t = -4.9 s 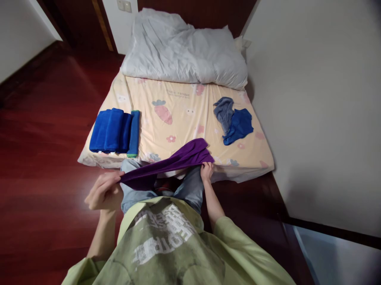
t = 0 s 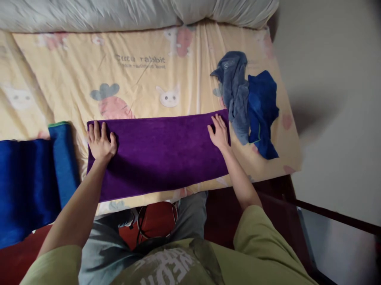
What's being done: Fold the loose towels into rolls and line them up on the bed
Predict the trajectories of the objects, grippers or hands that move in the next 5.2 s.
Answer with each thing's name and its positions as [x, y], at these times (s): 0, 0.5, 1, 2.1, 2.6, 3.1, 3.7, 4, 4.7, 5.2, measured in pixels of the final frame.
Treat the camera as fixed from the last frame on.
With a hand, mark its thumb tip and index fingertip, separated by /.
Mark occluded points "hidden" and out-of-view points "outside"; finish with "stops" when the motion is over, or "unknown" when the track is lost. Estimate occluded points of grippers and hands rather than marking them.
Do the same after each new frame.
left hand: [114, 133]/[104, 123] [115, 133]/[104, 123] [115, 133]/[104, 123] [107, 197]/[105, 182] [104, 201]/[110, 191] [104, 202]/[110, 192] [115, 199]/[122, 190] [119, 200]/[126, 192] [144, 192]/[148, 188] [145, 193]/[149, 190]
right hand: [212, 125]/[213, 117] [208, 117]/[212, 108] [215, 153]/[218, 141] [231, 170]/[231, 173] [224, 180]/[217, 170] [232, 175]/[225, 170] [216, 176]/[210, 172] [216, 177]/[212, 175] [194, 183]/[189, 181] [195, 183]/[190, 181]

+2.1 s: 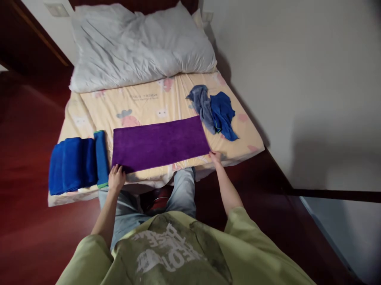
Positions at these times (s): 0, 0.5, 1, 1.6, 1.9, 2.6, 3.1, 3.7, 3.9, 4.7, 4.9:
left hand: [125, 172]/[124, 165] [123, 177]/[126, 173] [122, 178]/[126, 174] [130, 176]/[134, 172] [132, 177]/[136, 174] [149, 172]/[151, 170] [149, 173]/[152, 172] [148, 171]/[147, 163] [148, 172]/[146, 163] [148, 173]/[146, 164] [153, 171]/[152, 164]
right hand: [208, 152]/[209, 154] [204, 159]/[199, 154] [210, 156]/[206, 155] [199, 158]/[195, 157] [199, 159]/[197, 159] [183, 163]/[180, 163] [184, 164]/[181, 164] [184, 164]/[181, 156] [193, 161]/[193, 154] [203, 158]/[203, 154] [203, 154]/[203, 152]

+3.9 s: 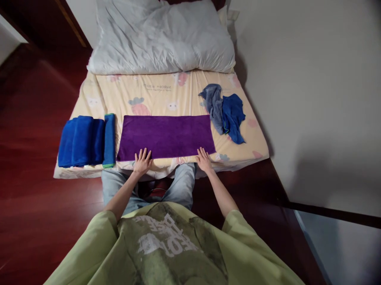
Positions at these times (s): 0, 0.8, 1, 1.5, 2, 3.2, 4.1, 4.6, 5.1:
left hand: [152, 160]/[151, 151] [152, 160]/[151, 152] [156, 160]/[157, 152] [171, 153]/[174, 145] [171, 155]/[174, 146] [172, 156]/[174, 147] [169, 193]/[174, 189] unknown
right hand: [197, 157]/[197, 149] [207, 155]/[207, 151] [208, 151]/[208, 150] [207, 127]/[207, 123] [217, 120]/[219, 119] [193, 141]/[197, 135] [186, 187]/[180, 181] [181, 176]/[178, 176] [180, 178]/[177, 177]

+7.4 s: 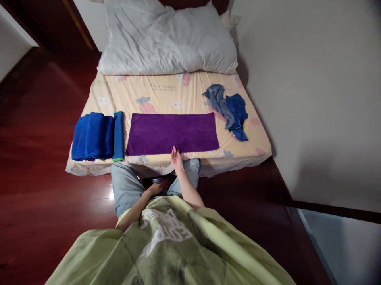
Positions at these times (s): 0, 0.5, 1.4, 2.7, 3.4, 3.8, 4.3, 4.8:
purple towel: [173, 133] [173, 133] [175, 135] [176, 135] [177, 134] [177, 132] [176, 126] [187, 79]
left hand: [162, 186]/[164, 188] [162, 187]/[163, 189] [178, 117]/[176, 118] [178, 117]/[176, 119] [176, 113]/[175, 114] [177, 109]/[176, 110] [173, 84]/[170, 88] [134, 3]/[133, 26]
right hand: [177, 151]/[176, 148] [177, 150]/[175, 149] [178, 153]/[176, 151] [178, 153]/[176, 152] [178, 153]/[176, 153] [180, 152]/[177, 152] [203, 132]/[203, 138] [261, 45]/[261, 73]

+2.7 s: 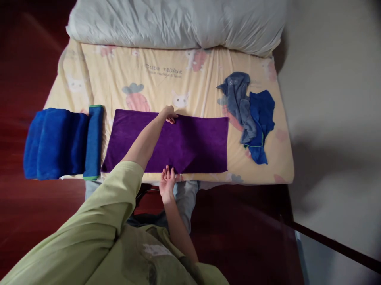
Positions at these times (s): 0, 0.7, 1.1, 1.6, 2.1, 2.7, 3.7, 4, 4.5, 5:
purple towel: [173, 143] [173, 143] [174, 142] [169, 148] [188, 102] hidden hidden [110, 283] [143, 127] [153, 147]
left hand: [179, 118]/[176, 120] [176, 113]/[174, 114] [176, 110]/[175, 111] [170, 78]/[164, 84] unknown
right hand: [172, 169]/[170, 167] [172, 170]/[170, 169] [174, 171]/[170, 169] [209, 167]/[207, 172] unknown

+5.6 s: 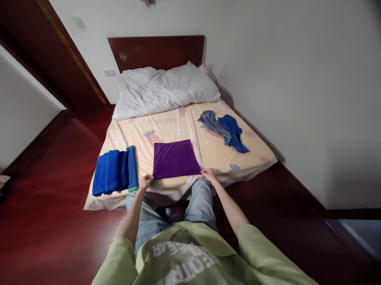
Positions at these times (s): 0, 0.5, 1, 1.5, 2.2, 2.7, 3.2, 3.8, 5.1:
left hand: [157, 176]/[152, 179] [155, 184]/[153, 185] [155, 186]/[154, 188] [156, 170]/[157, 172] [159, 170]/[157, 175] [159, 171]/[157, 175] [159, 171]/[157, 175] [158, 161]/[158, 164] [160, 149]/[159, 150]
right hand: [200, 171]/[201, 173] [203, 176]/[203, 177] [203, 177]/[204, 178] [196, 155]/[194, 153] [191, 146]/[190, 147] [190, 141]/[188, 141] stops

